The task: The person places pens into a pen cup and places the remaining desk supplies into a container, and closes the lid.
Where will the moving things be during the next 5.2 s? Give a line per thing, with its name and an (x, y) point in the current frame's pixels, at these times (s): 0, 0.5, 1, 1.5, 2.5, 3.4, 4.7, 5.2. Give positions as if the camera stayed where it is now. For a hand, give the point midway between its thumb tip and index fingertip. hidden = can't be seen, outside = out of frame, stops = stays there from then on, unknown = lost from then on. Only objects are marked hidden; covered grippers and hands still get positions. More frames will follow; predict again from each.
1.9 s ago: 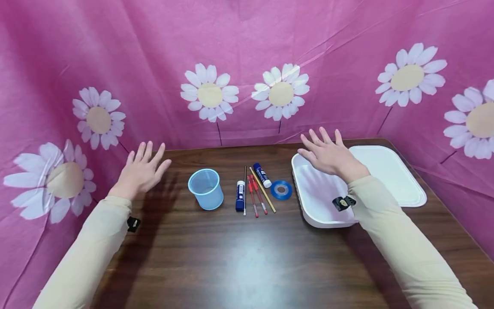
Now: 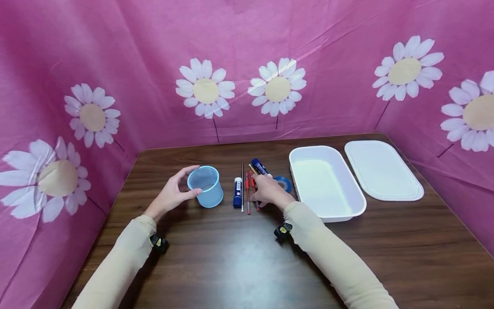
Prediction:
red pen: (254, 189) (252, 187) (248, 173) (240, 161) (228, 169) (208, 161) (203, 177) (205, 178)
right hand: (254, 192) (256, 195) (250, 173) (241, 152) (220, 154) (212, 137) (205, 158) (207, 160)

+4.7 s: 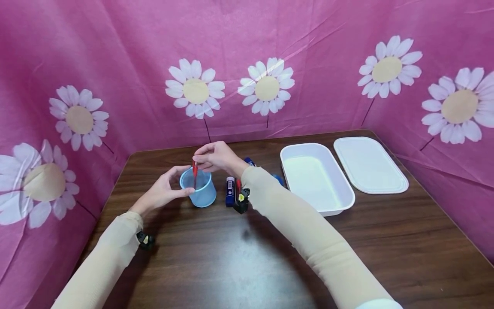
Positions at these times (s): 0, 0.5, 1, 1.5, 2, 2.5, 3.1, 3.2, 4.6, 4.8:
right hand: (196, 157) (198, 159) (202, 156) (211, 151) (238, 172) (240, 182) (243, 181) (243, 181) (238, 172) (236, 169)

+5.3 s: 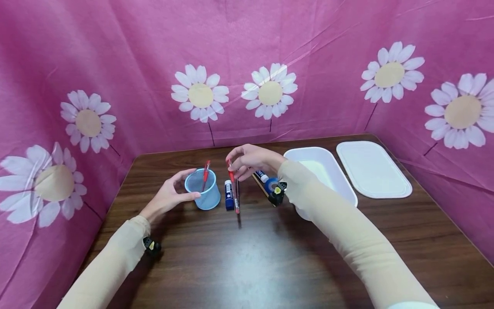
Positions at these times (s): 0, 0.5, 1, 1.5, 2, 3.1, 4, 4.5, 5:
red pen: (234, 186) (216, 179) (201, 165) (203, 172) (203, 178) stops
right hand: (232, 167) (220, 158) (215, 146) (208, 155) (201, 164) (201, 164) (219, 159) (239, 175) (240, 183)

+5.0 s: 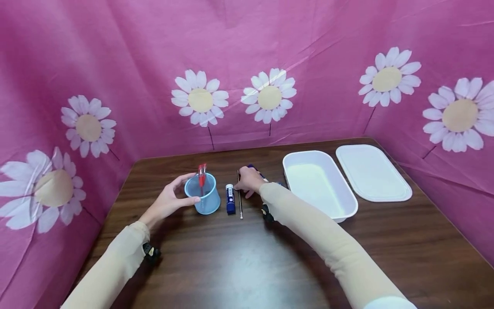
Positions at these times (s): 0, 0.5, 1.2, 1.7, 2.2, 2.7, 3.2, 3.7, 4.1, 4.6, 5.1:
dark striped pencil: (239, 195) (244, 195) (244, 196) (240, 200) (235, 200) (231, 188) (219, 173) (217, 164) (215, 164) (210, 171) (210, 176)
right hand: (240, 186) (243, 189) (239, 189) (236, 188) (232, 184) (229, 171) (225, 154) (225, 145) (222, 148) (213, 158) (213, 165)

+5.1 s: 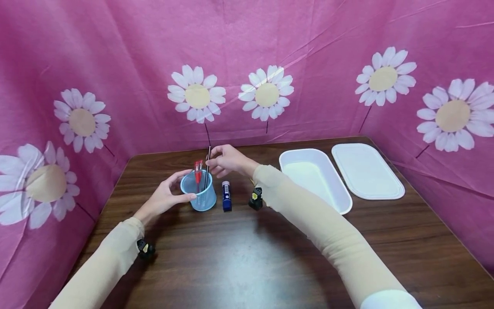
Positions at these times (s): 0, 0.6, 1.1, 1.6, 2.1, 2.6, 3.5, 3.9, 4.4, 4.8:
yellow pencil: (257, 186) (257, 186) (257, 186) (257, 186) (257, 186) (256, 187) (248, 193) (237, 198) (218, 184) (213, 163)
right hand: (210, 162) (209, 163) (210, 161) (221, 161) (245, 170) (250, 177) (241, 186) (233, 186) (222, 169) (223, 149)

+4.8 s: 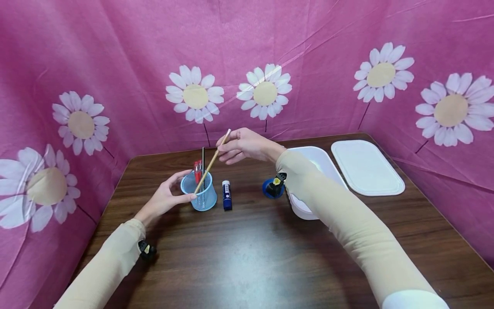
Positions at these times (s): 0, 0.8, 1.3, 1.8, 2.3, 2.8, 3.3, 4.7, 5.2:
yellow pencil: (211, 162) (209, 170) stops
blue and white glue stick: (227, 195) (227, 195) (227, 195) (227, 195) (227, 195) (227, 195) (227, 195) (244, 194) (245, 193)
left hand: (196, 184) (195, 184) (195, 184) (196, 184) (190, 179) (220, 187) (237, 193) (253, 190) (254, 188)
right hand: (222, 148) (212, 160) (211, 166) (213, 170) (235, 165) (315, 158) (350, 176) (346, 187) (345, 187)

